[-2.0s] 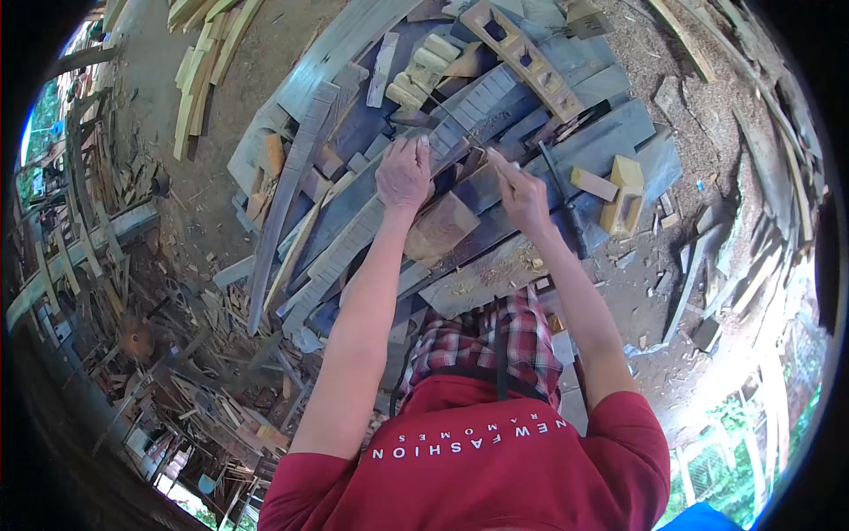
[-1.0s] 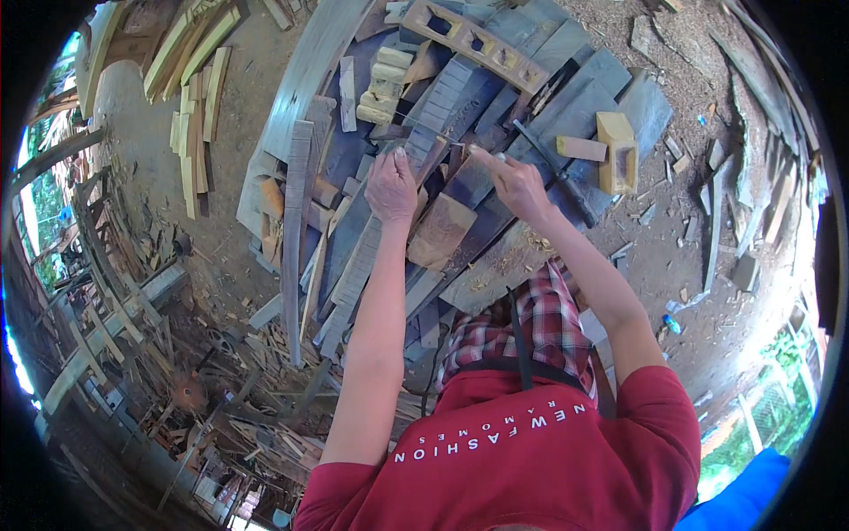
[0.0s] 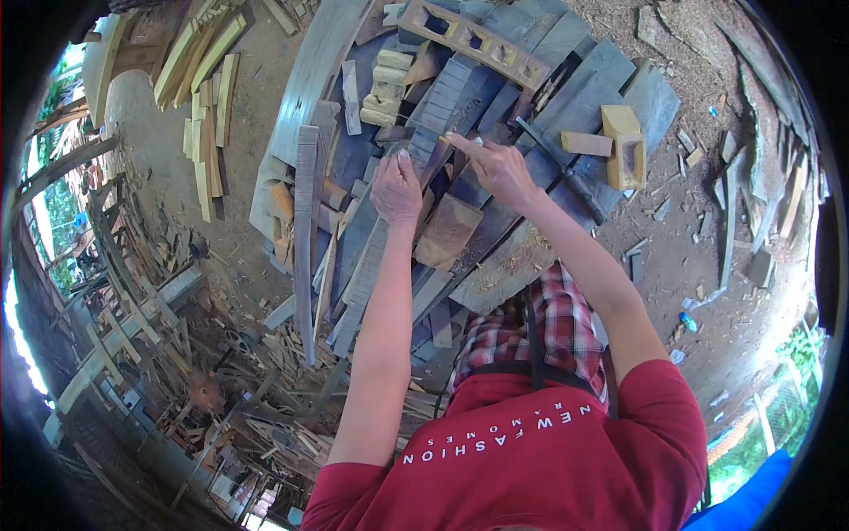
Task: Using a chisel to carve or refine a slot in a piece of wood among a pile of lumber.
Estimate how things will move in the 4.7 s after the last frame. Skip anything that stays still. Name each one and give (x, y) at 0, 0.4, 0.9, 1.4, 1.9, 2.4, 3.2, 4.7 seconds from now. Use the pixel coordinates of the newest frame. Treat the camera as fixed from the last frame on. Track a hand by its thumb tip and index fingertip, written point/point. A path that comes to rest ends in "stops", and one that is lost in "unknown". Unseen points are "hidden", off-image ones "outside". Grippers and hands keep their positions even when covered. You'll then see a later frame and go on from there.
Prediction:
thin metal file with a handle: (427, 129) (427, 129) (436, 139) (458, 148) (455, 146) (440, 137) (449, 143) (435, 131)
right hand: (473, 159)/(449, 137) (473, 157)/(449, 135) (477, 168)/(453, 144) (491, 178)/(469, 154) (494, 180)/(473, 157) (484, 164)/(462, 139) (492, 173)/(470, 150) (474, 158)/(453, 136)

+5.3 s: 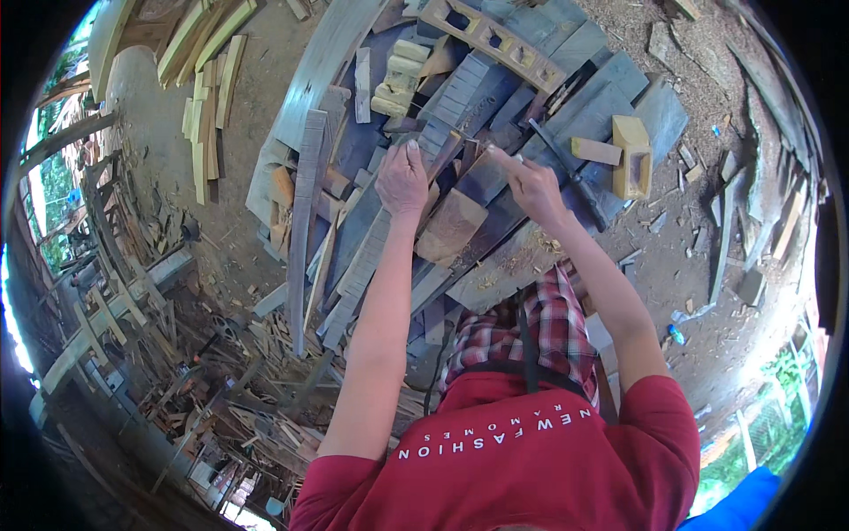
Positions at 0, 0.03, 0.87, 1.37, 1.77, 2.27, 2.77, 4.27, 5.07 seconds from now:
thin metal file with a handle: (474, 141) (472, 138) (474, 135) (500, 124) (479, 122) (469, 135) (460, 124) (481, 141) (476, 140)
right hand: (507, 168)/(487, 144) (509, 170)/(489, 146) (508, 165)/(490, 141) (532, 165)/(523, 140) (516, 155)/(496, 130) (506, 160)/(484, 135) (502, 156)/(479, 131) (513, 168)/(496, 145) (508, 167)/(490, 143)

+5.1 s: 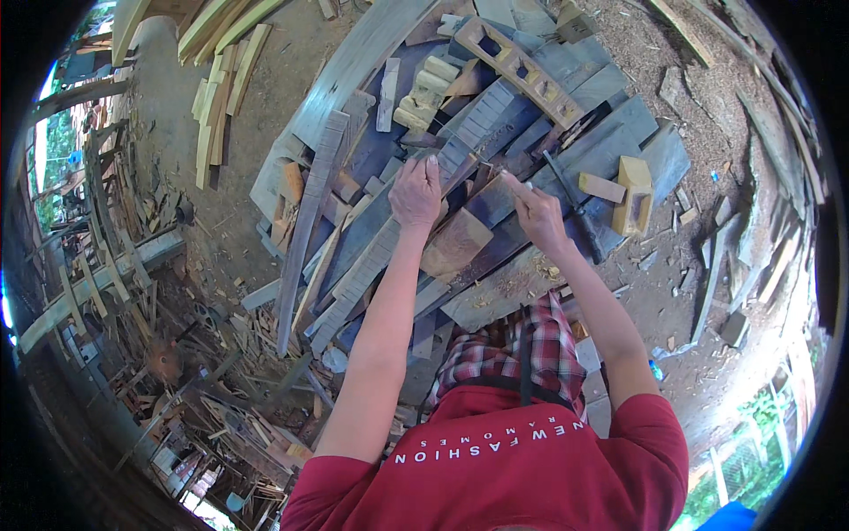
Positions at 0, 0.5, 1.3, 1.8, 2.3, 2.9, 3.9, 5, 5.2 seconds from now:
thin metal file with a handle: (487, 163) (475, 145) (485, 156) (476, 152) (495, 164) (476, 149) (480, 156) (500, 147) (494, 148)
right hand: (514, 192)/(500, 168) (508, 181)/(494, 156) (512, 185)/(497, 160) (507, 181)/(493, 156) (517, 190)/(503, 166) (508, 181)/(495, 158) (514, 191)/(500, 165) (530, 188)/(517, 160) (527, 187)/(513, 161)

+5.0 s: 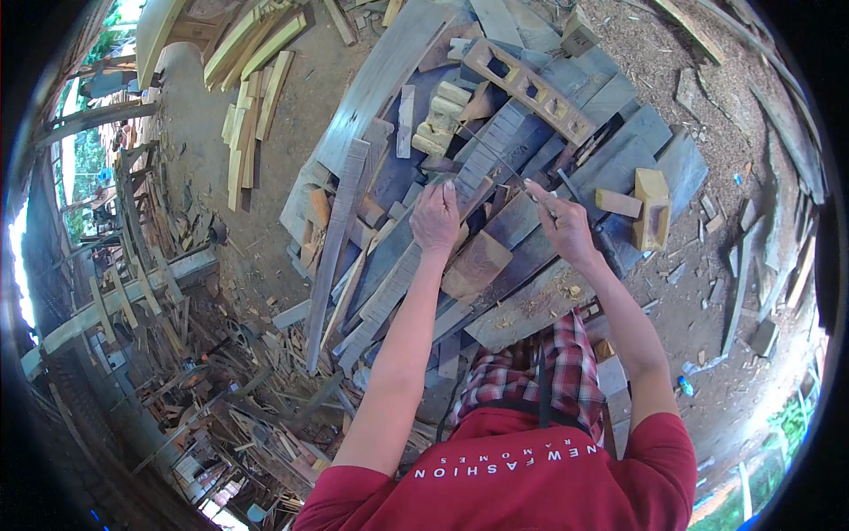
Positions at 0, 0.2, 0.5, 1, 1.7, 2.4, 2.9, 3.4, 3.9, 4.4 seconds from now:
thin metal file with a handle: (512, 170) (507, 171) (509, 173) (508, 173) (488, 161) (487, 158) (484, 153) (489, 163) (508, 177) (504, 177)
right hand: (544, 209)/(530, 182) (541, 208)/(526, 183) (541, 208)/(526, 183) (538, 205)/(522, 181) (520, 193)/(504, 169) (522, 190)/(507, 166) (521, 188)/(504, 164) (522, 195)/(505, 171) (534, 207)/(517, 183) (532, 208)/(517, 183)

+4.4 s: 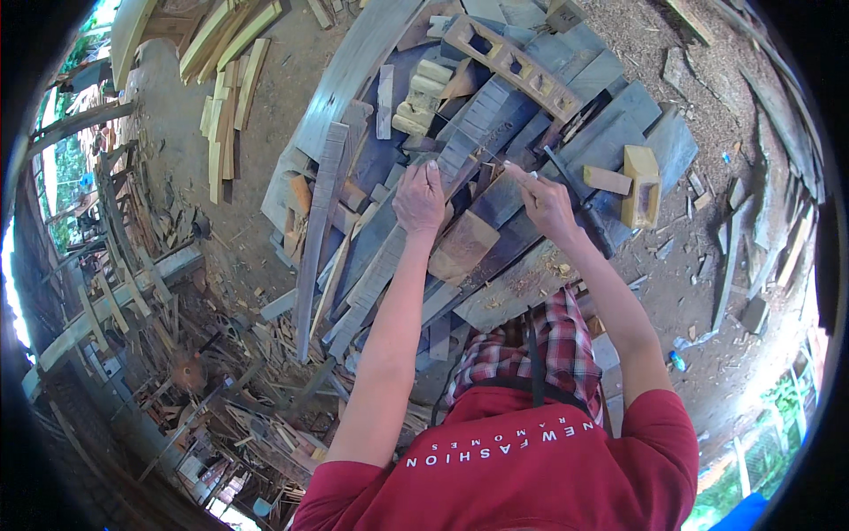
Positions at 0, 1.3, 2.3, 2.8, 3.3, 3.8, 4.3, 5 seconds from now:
thin metal file with a handle: (492, 154) (487, 146) (480, 142) (497, 156) (498, 151) (478, 135) (475, 135) (485, 143)
right hand: (522, 185)/(506, 161) (520, 180)/(504, 155) (512, 172)/(496, 149) (520, 186)/(506, 161) (525, 183)/(511, 159) (513, 169)/(498, 146) stops

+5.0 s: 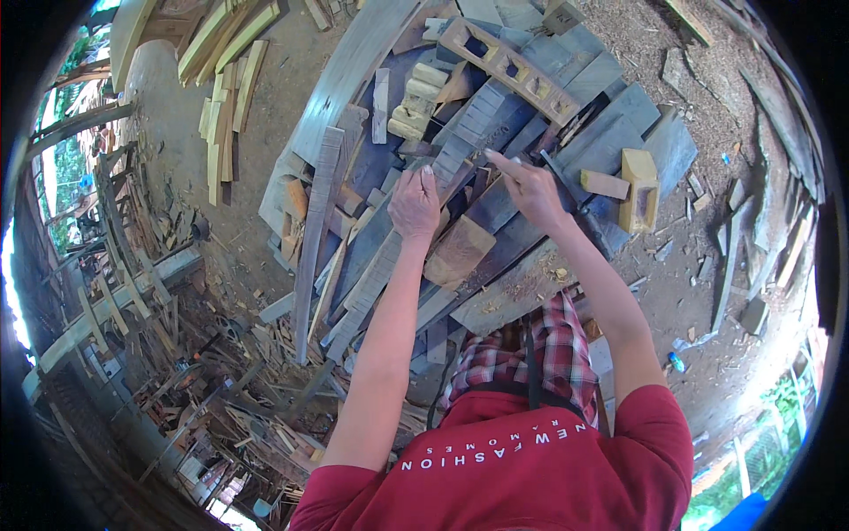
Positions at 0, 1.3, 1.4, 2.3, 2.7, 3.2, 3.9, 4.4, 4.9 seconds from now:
thin metal file with a handle: (475, 147) (472, 145) (475, 151) (494, 165) (494, 146) (488, 141) (478, 135) (479, 141) (492, 151)
right hand: (509, 176)/(493, 154) (509, 178)/(492, 155) (511, 182)/(494, 160) (524, 196)/(510, 173) (526, 181)/(511, 156) (520, 173)/(502, 148) (514, 164)/(495, 142) (513, 170)/(496, 148) (520, 180)/(505, 157)

